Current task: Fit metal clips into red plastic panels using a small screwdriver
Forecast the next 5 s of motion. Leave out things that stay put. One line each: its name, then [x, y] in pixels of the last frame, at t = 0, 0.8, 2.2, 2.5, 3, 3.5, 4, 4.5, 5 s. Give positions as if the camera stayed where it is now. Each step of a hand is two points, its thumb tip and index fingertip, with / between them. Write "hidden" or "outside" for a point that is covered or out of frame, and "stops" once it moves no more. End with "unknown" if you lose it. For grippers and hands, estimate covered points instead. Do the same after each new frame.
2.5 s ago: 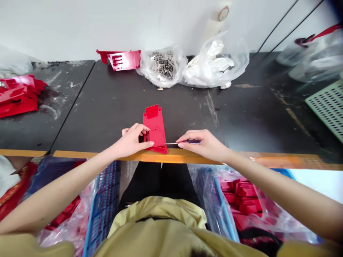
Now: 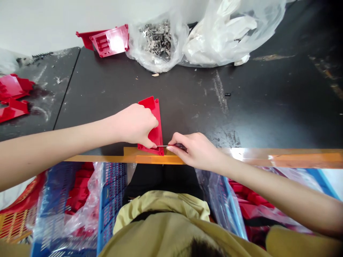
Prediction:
small screwdriver with purple and red handle: [174, 146] [176, 141] [175, 146] [175, 145] [174, 145] [178, 142] [174, 142] [173, 140] [173, 139]
left hand: [154, 143]/[143, 132] [153, 138]/[148, 133] [154, 144]/[147, 132] [154, 144]/[150, 131] [155, 141]/[152, 130] [150, 136]/[149, 124] [154, 146]/[151, 130] [155, 145]/[151, 130] [153, 144]/[148, 134]
right hand: [169, 148]/[171, 147] [171, 144]/[178, 149] [170, 146]/[175, 151] [170, 146]/[176, 151] [169, 147]/[181, 150] [173, 144]/[179, 149] [170, 144]/[174, 149] [169, 142]/[176, 148] [168, 142]/[175, 145]

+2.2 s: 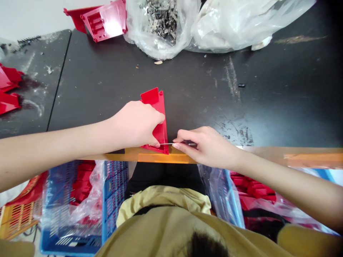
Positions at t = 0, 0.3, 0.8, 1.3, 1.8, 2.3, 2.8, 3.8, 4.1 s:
small screwdriver with purple and red handle: [181, 143] [180, 143] [180, 143] [185, 141] [180, 140] [179, 138] stops
left hand: [158, 142]/[149, 128] [158, 142]/[152, 127] [158, 138]/[155, 126] [154, 133]/[152, 120] [158, 144]/[153, 126] [158, 143]/[154, 127] [156, 142]/[150, 130] [157, 142]/[155, 126] [154, 141]/[153, 128]
right hand: [175, 144]/[180, 149] [175, 144]/[181, 150] [174, 145]/[187, 148] [179, 142]/[185, 148] [175, 142]/[179, 148] [174, 140]/[181, 146] [172, 140]/[180, 143] [172, 139]/[181, 142] [172, 140]/[183, 142]

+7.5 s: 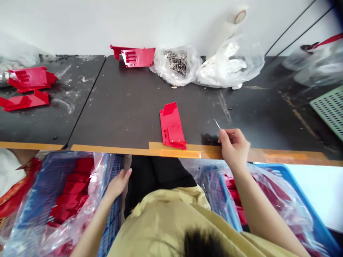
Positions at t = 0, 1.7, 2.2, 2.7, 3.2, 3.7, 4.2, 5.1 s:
small screwdriver with purple and red handle: [223, 133] [223, 137] [223, 136] [222, 136] [221, 136] [192, 140] [191, 136] [192, 135]
left hand: [130, 182]/[128, 176] [151, 178]/[143, 171] unknown
right hand: [221, 131]/[220, 135] [219, 135]/[218, 137] [219, 135]/[219, 137] [218, 134]/[218, 136] [217, 137]/[213, 135] [188, 140]/[186, 142] [186, 138]/[189, 141] [186, 137]/[192, 143]

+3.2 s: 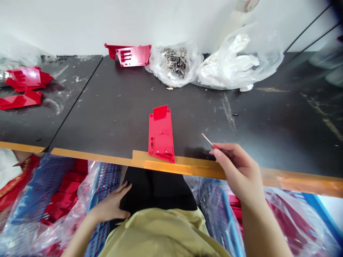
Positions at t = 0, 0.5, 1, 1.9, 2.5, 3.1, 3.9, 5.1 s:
small screwdriver with purple and red handle: [218, 150] [181, 152] [179, 146] [181, 146] [179, 147] stops
left hand: [126, 214]/[132, 187] [149, 154]/[148, 141] [152, 154]/[154, 142] [159, 151]/[154, 142] [151, 146]/[154, 143] [160, 128]/[160, 118] [159, 150]/[157, 132] [156, 148]/[160, 131]
right hand: [212, 151]/[209, 147] [176, 152]/[174, 153] [174, 149]/[177, 152] [173, 147]/[181, 155] [172, 147]/[180, 154] [172, 146]/[183, 152] [173, 146]/[183, 147] [174, 144]/[176, 150]

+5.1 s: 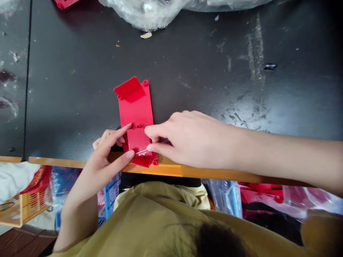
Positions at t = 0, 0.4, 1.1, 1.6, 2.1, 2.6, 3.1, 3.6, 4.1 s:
small screwdriver with purple and red handle: [158, 144] [161, 146] [168, 139] [172, 146] stops
left hand: [131, 150]/[133, 125] [136, 150]/[134, 130] [128, 148]/[129, 125] [142, 150]/[142, 128] [143, 150]/[141, 131] [144, 148]/[140, 131] [139, 148]/[131, 137] [142, 151]/[135, 132] [142, 153]/[135, 134]
right hand: [152, 143]/[158, 148] [156, 144]/[164, 150] [158, 142]/[170, 148] [160, 149]/[170, 148] [161, 147]/[171, 147] [160, 146]/[178, 152] [161, 146]/[183, 154] [162, 147]/[177, 154] [161, 145]/[173, 152]

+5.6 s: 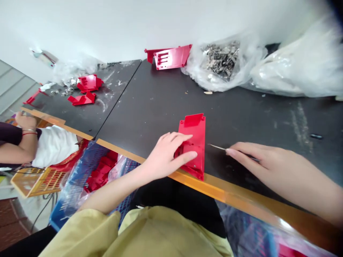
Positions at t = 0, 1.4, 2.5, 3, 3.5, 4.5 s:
red plastic panel with end flaps: [191, 145] [181, 190] [191, 196] [187, 204] [204, 206] hidden
small screwdriver with purple and red handle: [236, 153] [267, 162] stops
left hand: [197, 157]/[194, 140] [168, 227]/[168, 218] [178, 231]/[180, 207] [181, 223]/[178, 202] [194, 222]/[196, 204] [220, 236]/[216, 222]
right hand: [227, 154]/[228, 159] [175, 226]/[174, 198] [182, 234]/[184, 205] [180, 248]/[185, 225] [211, 242]/[212, 241] unknown

